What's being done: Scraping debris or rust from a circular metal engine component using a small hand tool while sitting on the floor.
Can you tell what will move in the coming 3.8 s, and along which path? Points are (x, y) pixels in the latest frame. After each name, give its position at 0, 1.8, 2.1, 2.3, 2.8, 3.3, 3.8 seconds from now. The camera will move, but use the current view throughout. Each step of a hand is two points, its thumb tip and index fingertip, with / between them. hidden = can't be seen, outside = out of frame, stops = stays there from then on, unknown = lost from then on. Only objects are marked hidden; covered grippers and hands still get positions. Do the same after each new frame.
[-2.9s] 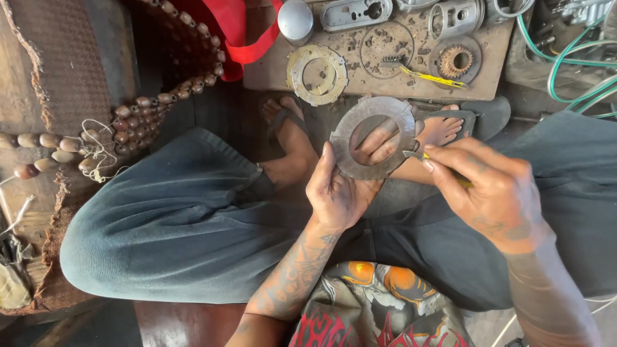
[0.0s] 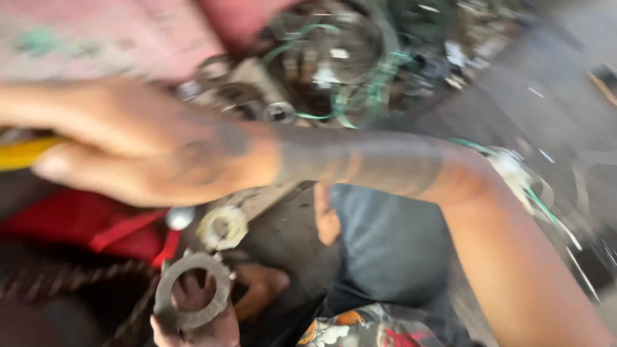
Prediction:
grey metal clutch plate ring: hidden hidden hidden (80, 227) (72, 292) (67, 290) (76, 286)
yellow utility knife: (24, 152) hidden (253, 79) (226, 121) (170, 228) (165, 253) (152, 271)
right hand: (43, 163)/(26, 159) outside/(213, 14) (199, 10)/(170, 38) (158, 100)/(147, 108) (178, 232)/(158, 224) (165, 241)/(155, 242) (159, 263)/(149, 268)

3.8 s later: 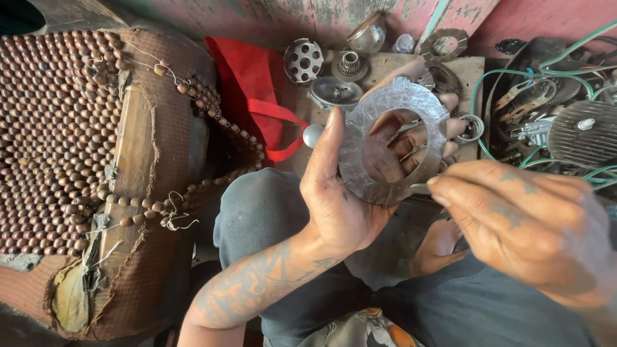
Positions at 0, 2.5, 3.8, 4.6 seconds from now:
grey metal clutch plate ring: (393, 143) (444, 161) (483, 174) (485, 168)
yellow utility knife: (430, 189) outside (581, 191) (505, 206)
left hand: (337, 107)/(418, 75) (433, 151)/(439, 128) (456, 172)/(459, 161) (452, 185)/(453, 170)
right hand: (443, 190)/(436, 185) outside (545, 187)/(596, 154) (494, 215)/(520, 197)

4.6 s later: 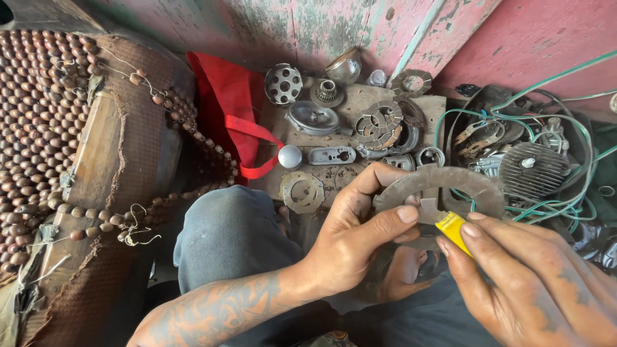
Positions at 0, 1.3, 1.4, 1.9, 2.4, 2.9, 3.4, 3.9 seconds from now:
grey metal clutch plate ring: (440, 197) (429, 196) (429, 195) (425, 193) (423, 189) stops
yellow utility knife: (456, 231) (437, 220) (435, 219) (432, 218) (429, 213) (427, 209) stops
left hand: (412, 210)/(413, 196) (408, 200)/(407, 201) (407, 198)/(405, 202) (405, 199)/(403, 199) (405, 194)/(399, 198) stops
right hand: (447, 239)/(467, 224) (431, 227)/(437, 217) (427, 226)/(437, 214) (420, 225)/(433, 212) (423, 221)/(432, 210) (420, 221)/(430, 207) stops

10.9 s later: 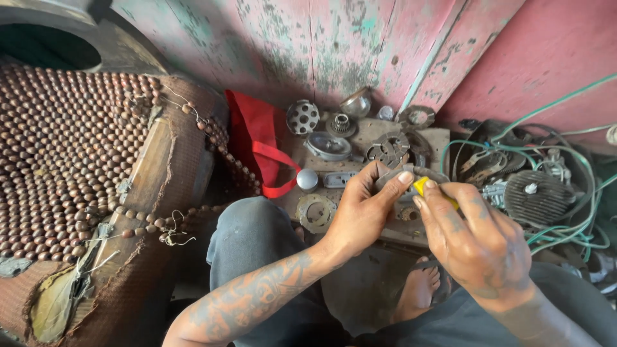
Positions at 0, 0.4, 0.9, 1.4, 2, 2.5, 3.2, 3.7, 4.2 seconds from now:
grey metal clutch plate ring: (413, 185) (396, 188) (381, 188) (403, 190) (420, 177) (428, 196) (434, 205) (426, 222) (416, 201)
yellow utility knife: (427, 190) (422, 194) (423, 207) (419, 208) (455, 194) (476, 187) (515, 207) (516, 218) (527, 219)
left hand: (408, 176)/(386, 195) (405, 181)/(385, 199) (400, 186)/(384, 199) (398, 185)/(387, 197) (398, 184)/(414, 160) (403, 195)/(431, 163) (402, 187)/(424, 174) (412, 196)/(430, 186) (396, 186)/(399, 193)
right hand: (421, 198)/(426, 187) (423, 203)/(424, 192) (416, 210)/(416, 198) (414, 211)/(412, 195) (445, 193)/(452, 180) (479, 187)/(470, 173) (502, 194)/(500, 183) (457, 213)/(466, 198) (481, 212)/(512, 178)

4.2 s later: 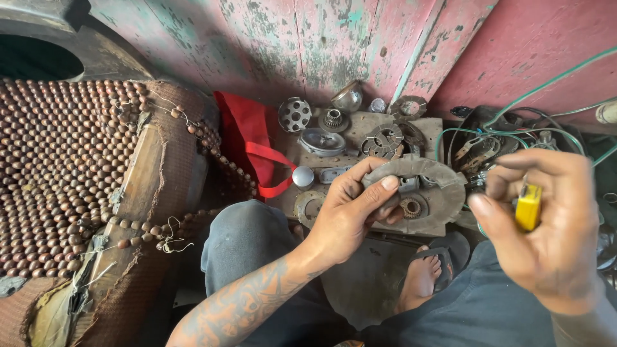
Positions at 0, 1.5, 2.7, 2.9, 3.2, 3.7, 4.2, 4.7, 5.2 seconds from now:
grey metal clutch plate ring: (415, 195) (405, 188) (396, 193) (397, 193) (400, 193) (396, 195) stops
yellow utility knife: (527, 206) (427, 205) (423, 204) (423, 201) (420, 201) (420, 200) stops
left hand: (393, 181)/(397, 188) (405, 191)/(399, 190) (403, 192)/(386, 201) (404, 189)/(379, 203) (402, 188)/(395, 191) (402, 188)/(385, 200) (403, 188)/(395, 192) (399, 186)/(373, 202) (398, 184)/(385, 198)
right hand: (480, 202)/(510, 165) (423, 214)/(431, 188) (420, 214)/(429, 191) (422, 211)/(429, 188) (417, 209)/(425, 190) (419, 208)/(426, 188) stops

